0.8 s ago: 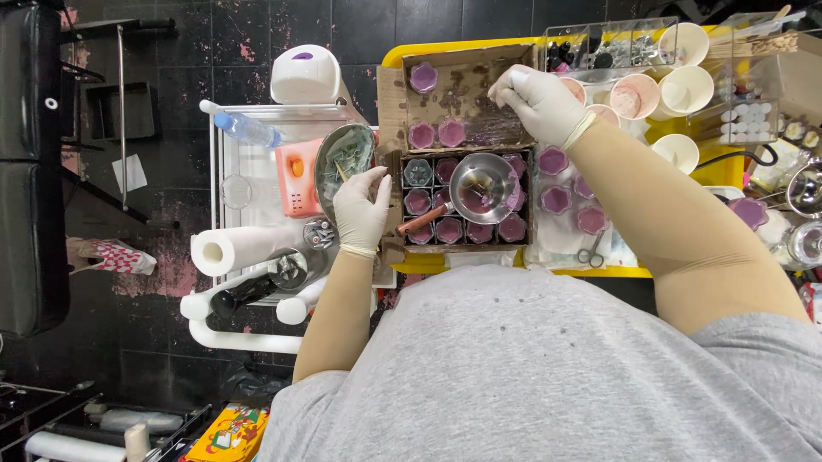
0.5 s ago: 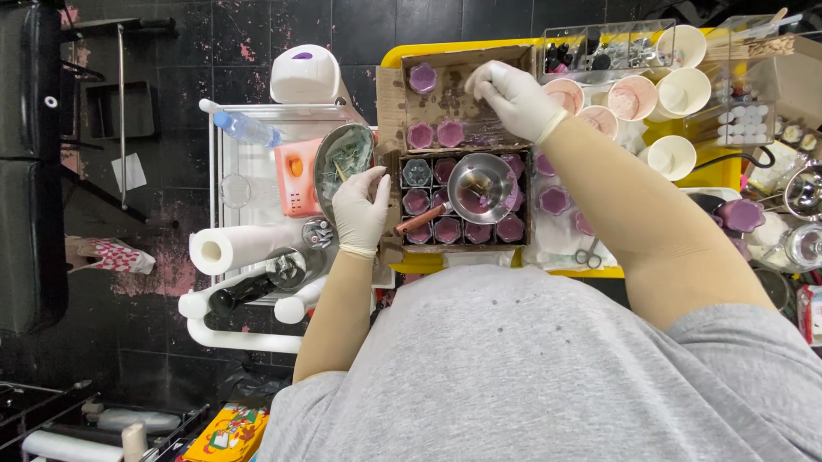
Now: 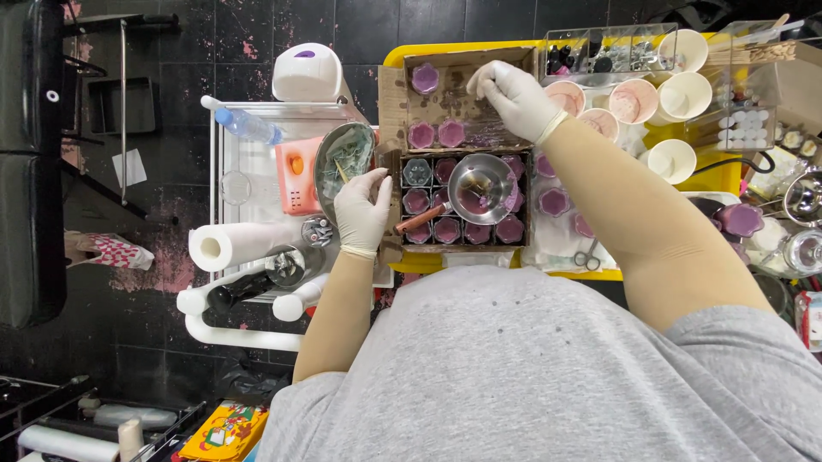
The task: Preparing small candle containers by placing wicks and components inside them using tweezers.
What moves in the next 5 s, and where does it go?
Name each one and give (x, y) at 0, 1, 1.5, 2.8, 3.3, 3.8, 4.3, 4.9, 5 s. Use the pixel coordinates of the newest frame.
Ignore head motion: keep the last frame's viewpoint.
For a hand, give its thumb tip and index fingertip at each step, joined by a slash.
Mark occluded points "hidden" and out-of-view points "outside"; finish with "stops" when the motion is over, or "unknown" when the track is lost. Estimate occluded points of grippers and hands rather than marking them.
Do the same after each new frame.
thin candle wick with metal tab: hidden hidden hidden hidden (577, 128) (522, 187) stops
left hand: (389, 181)/(384, 173) (391, 180)/(387, 173) (390, 182)/(386, 175) (390, 183)/(385, 175) (381, 177)/(376, 167) (489, 201)/(487, 186) (495, 197)/(493, 194) stops
right hand: (483, 84)/(478, 89) (518, 106)/(516, 109) (515, 108)/(515, 112) (530, 89)/(527, 89) (662, 114)/(639, 117) (577, 180)/(569, 170) (551, 188)/(541, 183) (552, 192)/(542, 191) (553, 194)/(543, 191)

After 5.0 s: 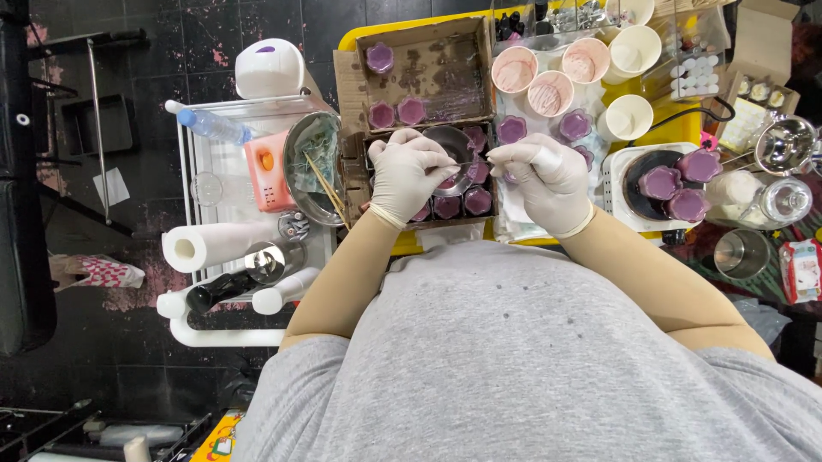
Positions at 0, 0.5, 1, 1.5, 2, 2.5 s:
thin candle wick with metal tab: (474, 162) (474, 151) (455, 129) stops
left hand: (454, 173)/(450, 170) (438, 174)/(430, 143) (422, 162)/(381, 95) (416, 167)/(378, 101) (410, 171)/(373, 101) (396, 151)/(396, 120)
right hand: (505, 160)/(494, 158) (516, 149)/(506, 145) (496, 113)/(486, 116) (499, 108)/(491, 113) (501, 108)/(492, 112) (498, 114)/(489, 119)

